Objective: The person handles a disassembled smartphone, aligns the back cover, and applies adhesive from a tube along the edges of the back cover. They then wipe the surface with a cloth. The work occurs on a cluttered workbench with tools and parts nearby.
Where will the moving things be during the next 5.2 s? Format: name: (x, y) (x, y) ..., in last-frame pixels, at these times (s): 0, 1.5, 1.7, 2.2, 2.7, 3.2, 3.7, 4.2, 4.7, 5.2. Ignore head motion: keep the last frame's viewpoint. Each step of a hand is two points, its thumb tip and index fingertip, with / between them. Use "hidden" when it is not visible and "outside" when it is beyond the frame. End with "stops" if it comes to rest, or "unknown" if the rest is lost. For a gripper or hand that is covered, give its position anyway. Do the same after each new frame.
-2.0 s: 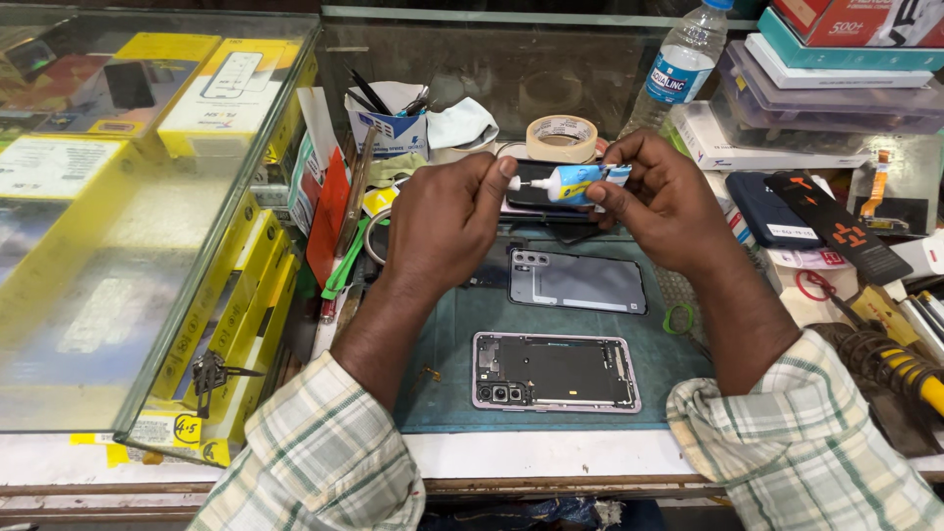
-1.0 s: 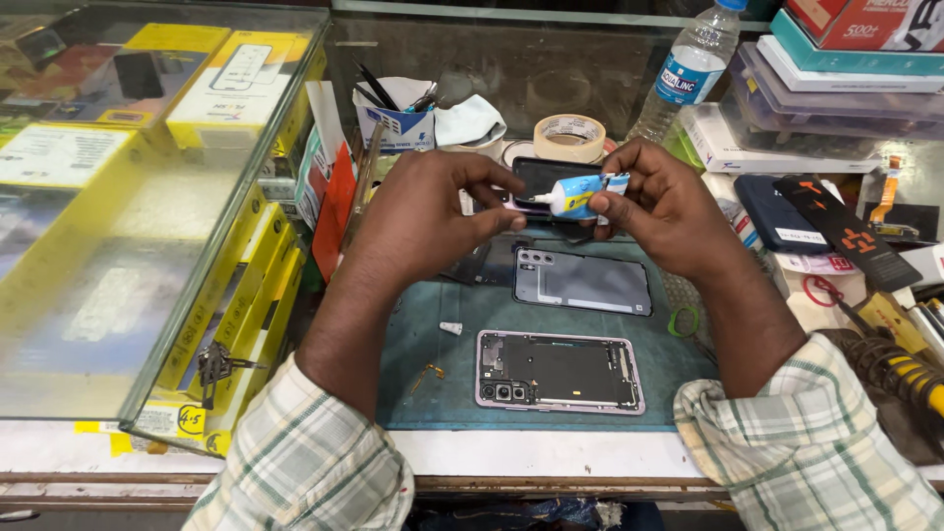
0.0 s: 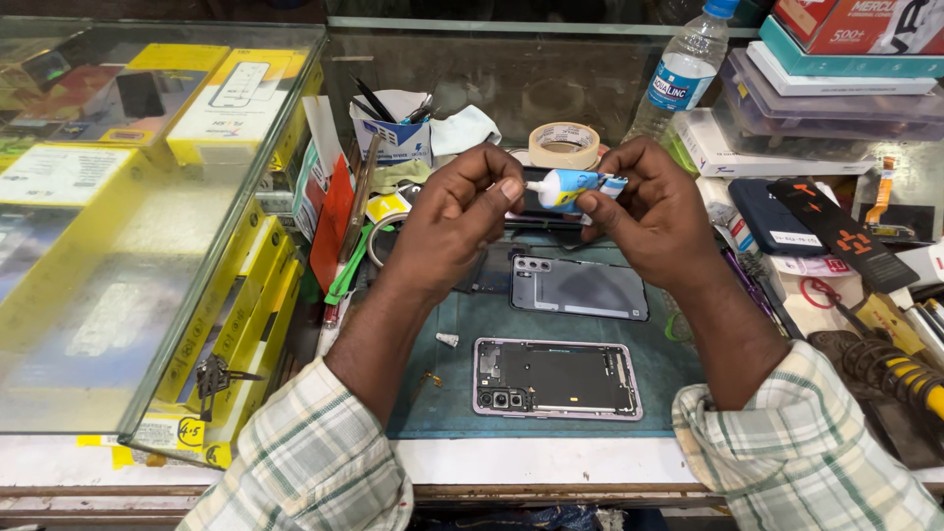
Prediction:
blue and white adhesive tube: (572, 187) (572, 189) (570, 185) (554, 195) (561, 185) (566, 180) (554, 191) (569, 174) (582, 169) (594, 163)
left hand: (515, 188)/(515, 193) (517, 190)/(505, 186) (511, 178)/(497, 181) (492, 179)/(497, 196) (484, 164)/(494, 192) (507, 174)/(510, 166) (495, 175)/(497, 184) (476, 165)/(478, 176) (494, 196)/(505, 207) (453, 299)/(475, 293)
right hand: (586, 200)/(601, 177) (584, 199)/(603, 175) (583, 197)/(610, 174) (563, 208)/(592, 191) (572, 199)/(595, 180) (576, 195)/(601, 175) (561, 208)/(591, 188) (573, 194)/(600, 172) (591, 183)/(611, 164) (601, 175)/(622, 157)

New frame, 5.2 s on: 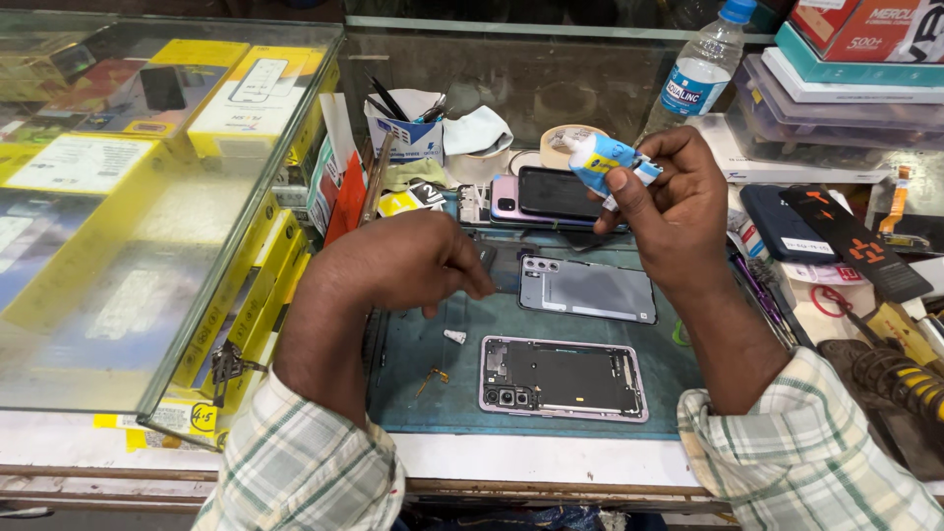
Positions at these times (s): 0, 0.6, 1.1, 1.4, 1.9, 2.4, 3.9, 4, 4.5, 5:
blue and white adhesive tube: (609, 161) (568, 192) (566, 191) (568, 191) (585, 176) (592, 170) (643, 159) (634, 167) (636, 160) (622, 182)
gray smartphone back cover: (587, 289) (587, 289) (587, 289) (587, 289) (587, 289) (587, 289) (587, 289) (590, 290) (591, 290) (581, 232)
left hand: (466, 293)/(488, 288) (498, 226)/(497, 208) (518, 197)/(504, 187) (517, 188)/(511, 182) (498, 191)/(489, 215) (451, 311)/(449, 293) (531, 326)/(538, 239) (530, 330)/(534, 245) (534, 309)/(536, 239) (520, 206)/(542, 135)
right hand: (616, 172)/(637, 156) (581, 203)/(598, 180) (578, 205)/(596, 183) (577, 206)/(596, 184) (595, 189)/(610, 167) (604, 183)/(620, 162) (632, 176)/(634, 170) (625, 182)/(628, 172) (627, 176)/(629, 161) (616, 199)/(609, 184)

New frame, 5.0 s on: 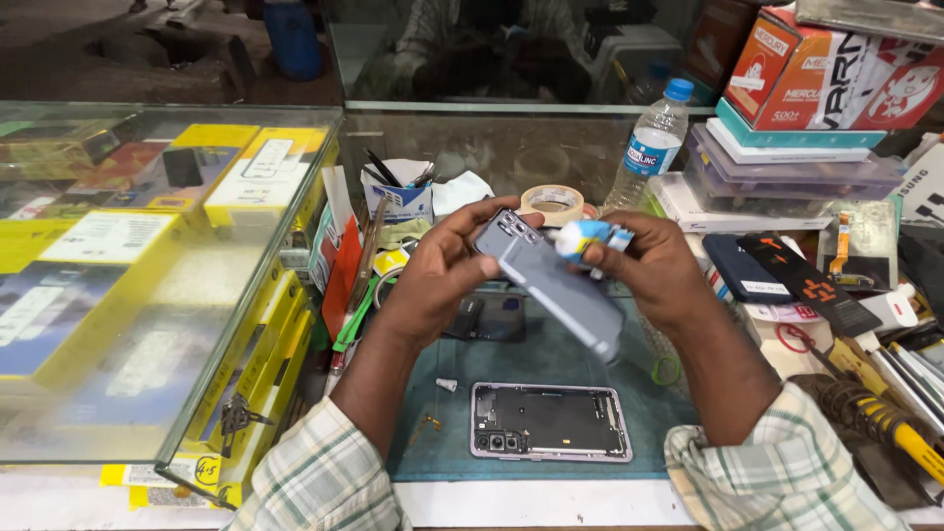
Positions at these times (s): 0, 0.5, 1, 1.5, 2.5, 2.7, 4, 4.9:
blue and white adhesive tube: (590, 237) (564, 242) (565, 242) (502, 329) (481, 352) (482, 352) (487, 344) (493, 331)
gray smartphone back cover: (552, 285) (499, 311) (494, 314) (474, 303) stops
left hand: (498, 264)/(515, 201) (472, 230)/(543, 264) (475, 229)/(549, 257) (451, 214)/(527, 221) (452, 216)/(526, 223) (453, 216)/(527, 223) (458, 217)/(533, 226) (461, 217)/(533, 231)
right hand: (585, 252)/(579, 239) (560, 258)/(559, 235) (555, 254)/(558, 243) (507, 342)/(507, 322) (484, 374)/(478, 347) (482, 373)/(479, 348) (487, 363)/(489, 342) (492, 350)/(495, 331)

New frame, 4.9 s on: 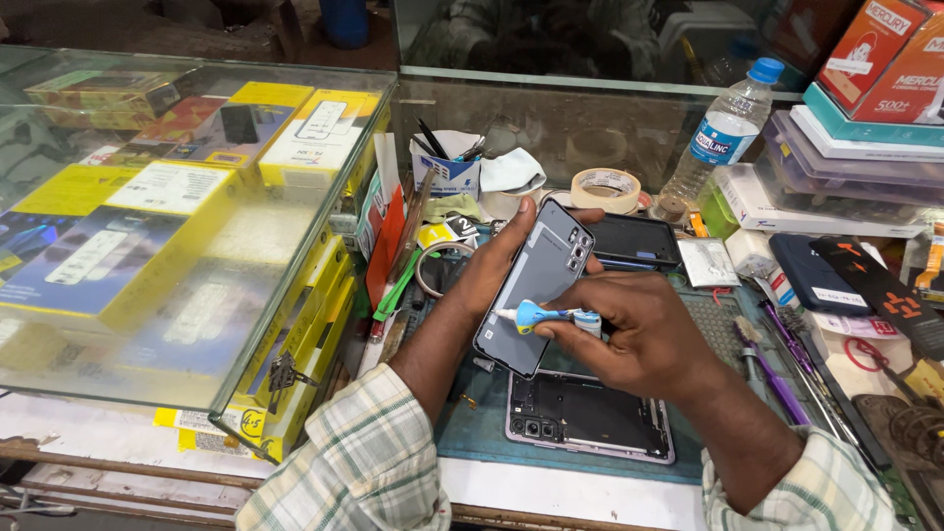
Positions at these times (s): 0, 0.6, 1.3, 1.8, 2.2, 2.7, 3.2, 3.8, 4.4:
blue and white adhesive tube: (549, 316) (551, 311) (557, 301) (561, 298) (568, 293) (577, 285) (571, 290) (574, 287) (582, 276)
left hand: (524, 196)/(596, 217) (534, 203)/(601, 225) (539, 205)/(600, 228) (539, 207)/(602, 227) (540, 206)/(605, 232) (542, 208)/(610, 237) (547, 213)/(610, 244) (548, 213)/(610, 244) (546, 213)/(600, 255)
right hand: (546, 335)/(551, 316) (549, 331)/(553, 312) (557, 317)/(561, 305) (559, 314)/(566, 299) (564, 309)/(573, 298) (571, 300)/(579, 295) (568, 303)/(574, 300) (573, 301)/(577, 294) (578, 292)/(589, 283)

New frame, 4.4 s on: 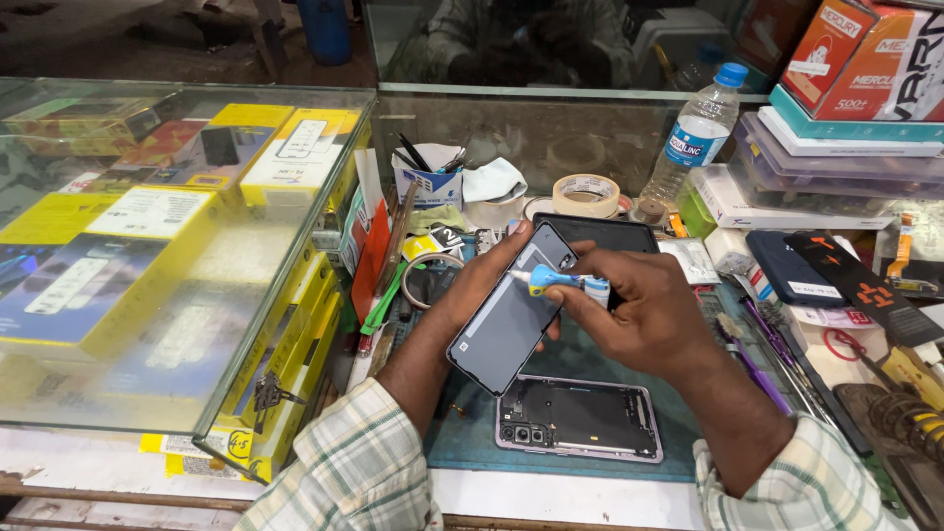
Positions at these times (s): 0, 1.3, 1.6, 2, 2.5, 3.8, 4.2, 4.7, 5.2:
blue and white adhesive tube: (559, 280) (576, 264) (581, 261) (583, 259) (589, 255) (620, 235) (618, 250) (600, 277) (599, 276)
gray smartphone back cover: (512, 308) (514, 309) (513, 312) (514, 312) (513, 314) (530, 306) (571, 293) (574, 285) (578, 287)
left hand: (522, 220)/(578, 259) (524, 223)/(570, 278) (524, 225)/(569, 280) (525, 226)/(575, 273) (526, 228)/(578, 268) (525, 221)/(578, 242) (531, 246)/(575, 200) (533, 266)/(575, 195) (538, 268)/(578, 198)
right hand: (556, 296)/(566, 287) (572, 276)/(573, 264) (575, 272)/(584, 276) (575, 271)/(588, 277) (582, 263)/(596, 270) (610, 241)/(620, 247) (612, 257)/(610, 256) (590, 287)/(614, 301) (588, 287)/(613, 298)

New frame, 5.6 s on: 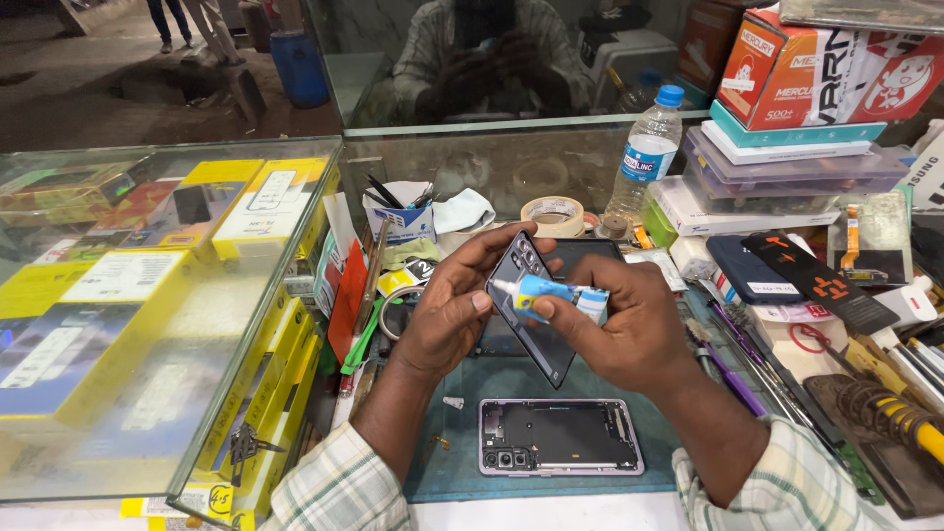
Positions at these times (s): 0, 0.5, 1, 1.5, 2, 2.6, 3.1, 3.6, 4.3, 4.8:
blue and white adhesive tube: (553, 296) (561, 284) (562, 284) (569, 274) (571, 271) (571, 268) (575, 262) stops
right hand: (547, 304)/(565, 315) (549, 293)/(567, 307) (554, 292)/(572, 307) (559, 280)/(572, 296) (561, 275)/(571, 288) (563, 271)/(573, 287) (565, 266)/(573, 281) (565, 263)/(571, 276) stops

